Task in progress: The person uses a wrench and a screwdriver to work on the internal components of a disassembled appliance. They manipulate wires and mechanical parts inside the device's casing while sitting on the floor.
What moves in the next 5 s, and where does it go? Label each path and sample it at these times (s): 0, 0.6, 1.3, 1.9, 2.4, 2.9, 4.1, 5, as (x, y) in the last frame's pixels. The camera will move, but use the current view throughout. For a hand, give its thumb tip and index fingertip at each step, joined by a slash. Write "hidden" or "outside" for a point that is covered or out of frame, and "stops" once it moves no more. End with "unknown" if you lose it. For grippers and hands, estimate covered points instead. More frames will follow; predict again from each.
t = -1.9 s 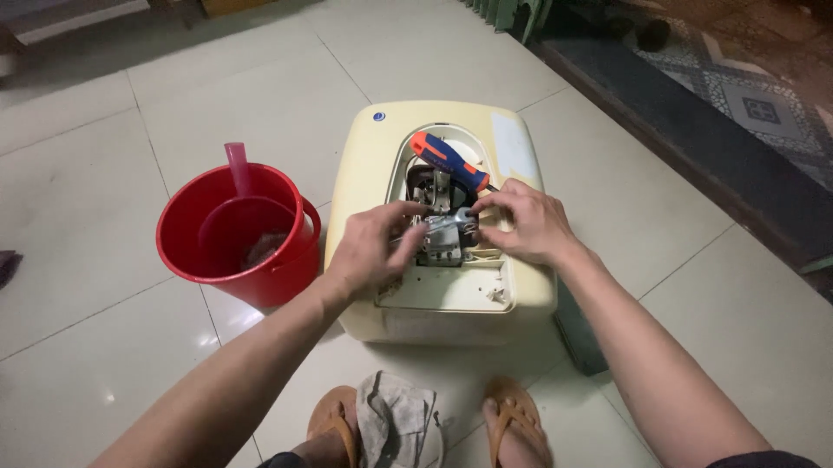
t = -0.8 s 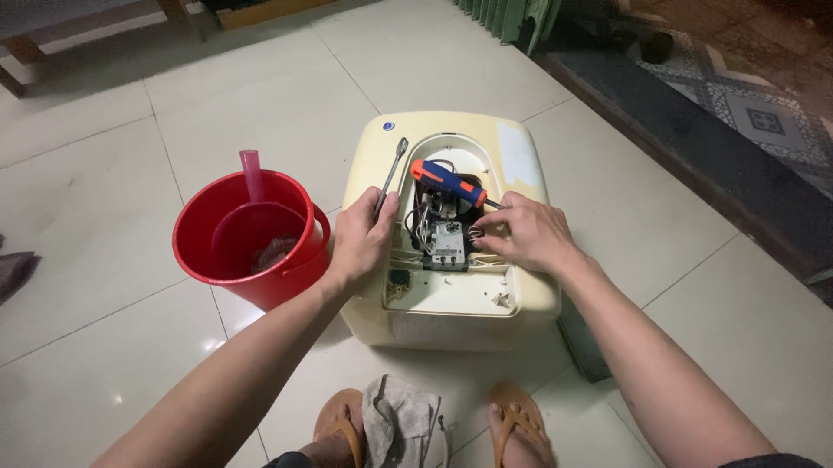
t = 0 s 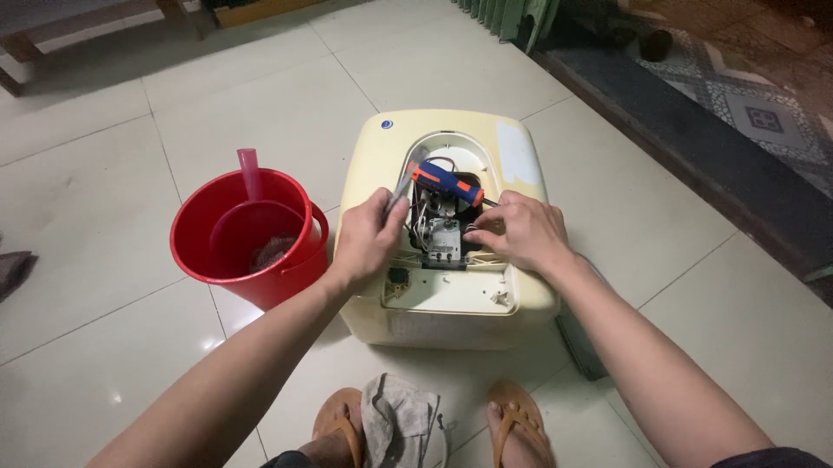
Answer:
blue and orange screwdriver: (456, 186) (475, 162) hidden hidden hidden hidden hidden hidden
right hand: (471, 238)/(477, 231) (478, 219)/(484, 213) (559, 270)/(543, 270) (530, 330)/(527, 326) (616, 363)/(613, 366) (589, 369)/(587, 374) (565, 360)/(559, 357) (580, 352)/(580, 357)

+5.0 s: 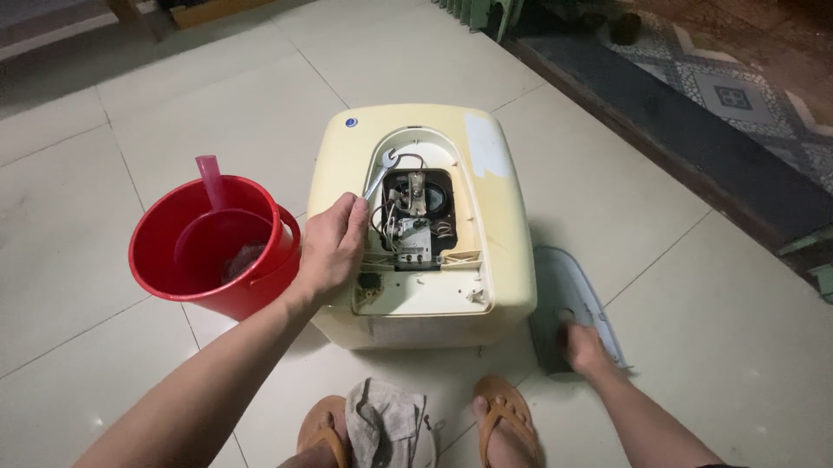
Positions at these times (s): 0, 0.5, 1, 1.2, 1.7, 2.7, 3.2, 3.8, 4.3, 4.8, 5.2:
silver combination wrench: (376, 182) (374, 180) (333, 176) (369, 189) (393, 235) (398, 217) (400, 239) (407, 235) stops
left hand: (362, 202)/(363, 229) (364, 201)/(366, 228) (344, 198)/(349, 195) (369, 205)/(376, 210) (382, 248)/(392, 237) (389, 210)/(393, 208) (392, 282)/(393, 248) (399, 274)/(400, 240) (392, 276)/(396, 241) (400, 269)/(397, 238) (397, 261)/(397, 238)
right hand: (564, 343)/(564, 347) (557, 351)/(549, 343) (563, 307)/(567, 300) (541, 202)/(547, 190) (433, 229)/(419, 219) stops

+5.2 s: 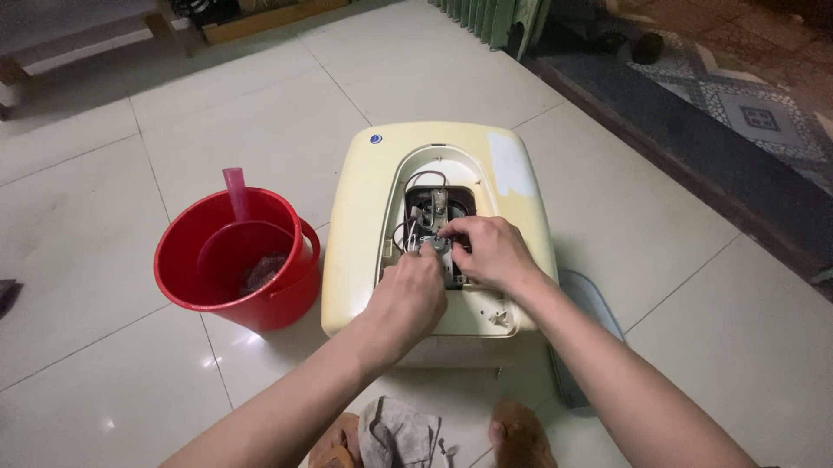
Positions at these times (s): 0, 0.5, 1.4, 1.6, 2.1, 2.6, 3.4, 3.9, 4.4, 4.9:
silver combination wrench: (431, 248) (431, 250) (430, 245) (426, 240) (427, 235) (432, 231) stops
left hand: (420, 279)/(420, 254) (420, 279)/(418, 253) (417, 275)/(420, 254) (407, 254)/(414, 250) (426, 258)/(426, 235) (432, 246)/(428, 234) (429, 249)/(427, 242) stops
right hand: (458, 246)/(443, 235) (458, 247)/(442, 236) (459, 246)/(445, 237) (458, 247)/(446, 238) (459, 249)/(448, 242) (459, 246)/(455, 242) stops

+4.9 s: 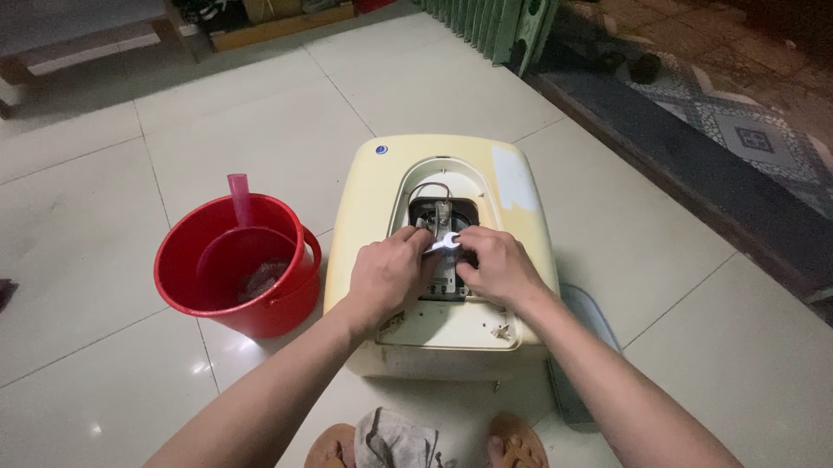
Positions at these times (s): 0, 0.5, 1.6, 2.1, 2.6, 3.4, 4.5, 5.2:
silver combination wrench: (440, 244) (440, 241) (440, 243) (426, 242) (439, 224) (438, 194) (433, 209) (405, 227)
left hand: (432, 256)/(427, 252) (432, 256)/(425, 252) (433, 257)/(424, 254) (416, 254)/(429, 234) (460, 242)/(468, 236) (453, 206)/(443, 194) (440, 239)/(439, 238) (429, 246)/(428, 237)
right hand: (460, 262)/(456, 257) (462, 263)/(459, 257) (461, 263)/(455, 247) (469, 246)/(464, 224) (464, 245)/(454, 211) (477, 234)/(465, 218) (473, 249)/(455, 248) (472, 248)/(453, 247)

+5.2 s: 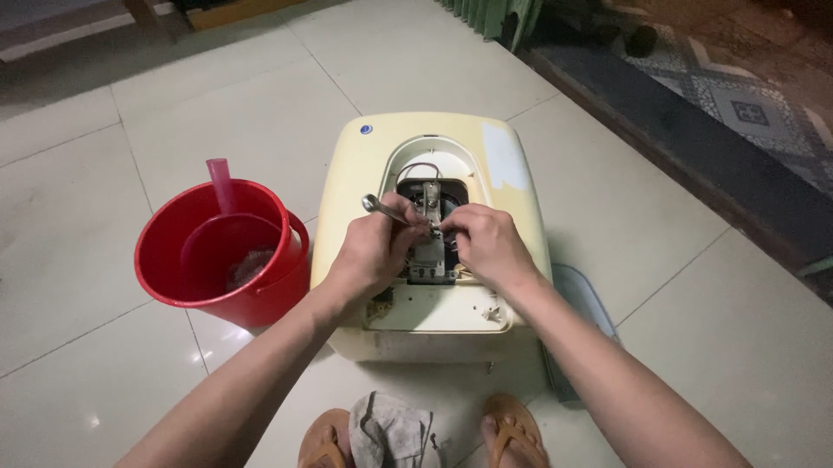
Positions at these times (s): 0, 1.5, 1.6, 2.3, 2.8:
silver combination wrench: (389, 212) (408, 191) (410, 191) (385, 203) (431, 213)
left hand: (415, 230)/(414, 221) (419, 223)/(421, 217) (420, 222)/(422, 217) (389, 213)/(400, 207) (408, 244)/(413, 241)
right hand: (461, 232)/(442, 231) (459, 234)/(443, 232) (460, 233)/(442, 232) (451, 241)/(435, 232) (438, 246)/(441, 239)

